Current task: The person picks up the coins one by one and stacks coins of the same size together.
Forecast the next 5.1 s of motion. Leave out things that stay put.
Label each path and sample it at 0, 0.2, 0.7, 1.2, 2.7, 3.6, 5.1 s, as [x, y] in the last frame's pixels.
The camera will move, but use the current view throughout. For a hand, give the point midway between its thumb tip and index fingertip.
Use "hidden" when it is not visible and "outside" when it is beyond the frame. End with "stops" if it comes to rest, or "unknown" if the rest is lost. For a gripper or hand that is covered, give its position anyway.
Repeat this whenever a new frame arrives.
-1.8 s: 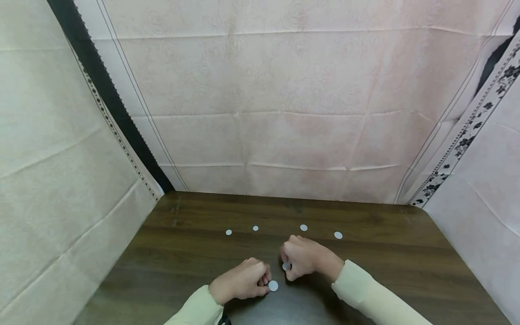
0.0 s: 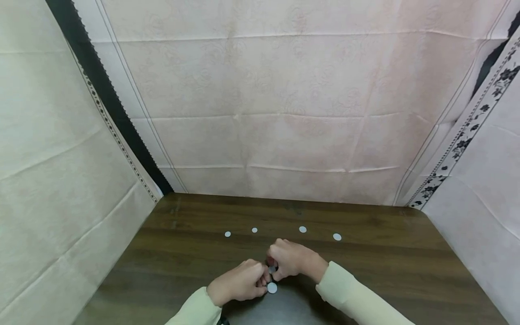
left hand: [265, 287] [265, 287] [265, 277] [265, 271] stops
right hand: [272, 272] [273, 271] [273, 271] [273, 271] [298, 258] [317, 256] [313, 257]

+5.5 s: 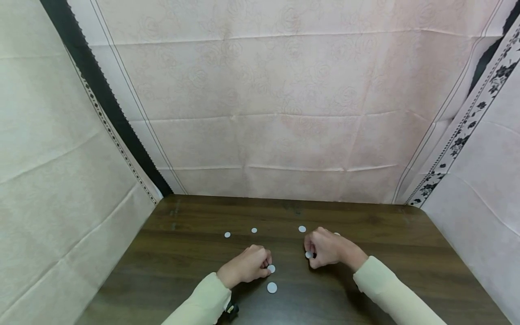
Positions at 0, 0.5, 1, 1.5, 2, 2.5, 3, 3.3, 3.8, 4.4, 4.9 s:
medium silver coin: [310, 255] [303, 256] [298, 257] [291, 260] [284, 263] [279, 266] [275, 268] stops
right hand: [309, 257] [303, 258] [298, 260] [290, 263] [284, 265] [278, 268] [276, 271] stops

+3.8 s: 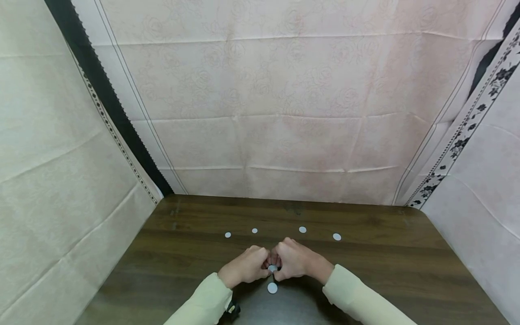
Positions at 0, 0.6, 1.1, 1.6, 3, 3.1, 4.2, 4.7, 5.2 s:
right hand: [274, 271] [273, 272] [273, 271] [273, 271] [301, 257] [304, 256] [338, 243] [337, 239] [335, 238]

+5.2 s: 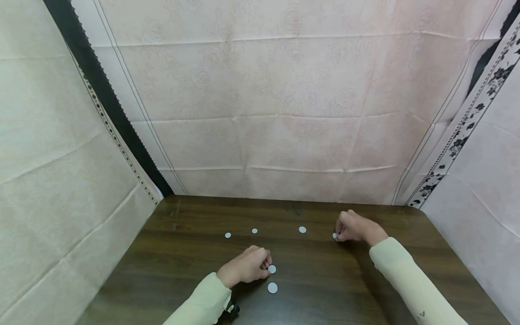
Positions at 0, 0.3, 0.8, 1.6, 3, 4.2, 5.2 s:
medium silver coin: [336, 236] [336, 236] [336, 236] [336, 235] [292, 248] [274, 253] [273, 253]
left hand: [268, 271] [268, 271] [268, 272] [268, 271] [268, 271] [267, 271] [266, 255]
right hand: [335, 238] [336, 237] [336, 239] [335, 238] [292, 250] [274, 255] [273, 255]

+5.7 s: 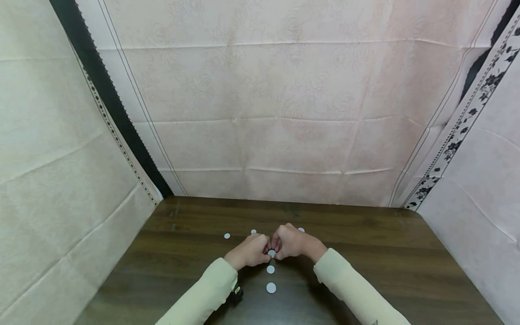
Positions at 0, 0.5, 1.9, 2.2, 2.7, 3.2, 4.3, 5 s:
right hand: [273, 254] [281, 243] [299, 230] [300, 232] stops

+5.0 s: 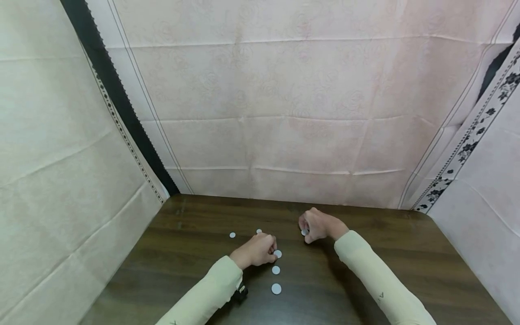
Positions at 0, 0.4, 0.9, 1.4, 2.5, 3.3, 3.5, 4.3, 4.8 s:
medium silver coin: [305, 232] [302, 233] [302, 234] [300, 236] [291, 246] [284, 250] [284, 250] [281, 253] [279, 253]
right hand: [304, 236] [302, 236] [301, 237] [299, 239] [290, 248] [284, 253] [283, 254] [279, 256] [279, 255]

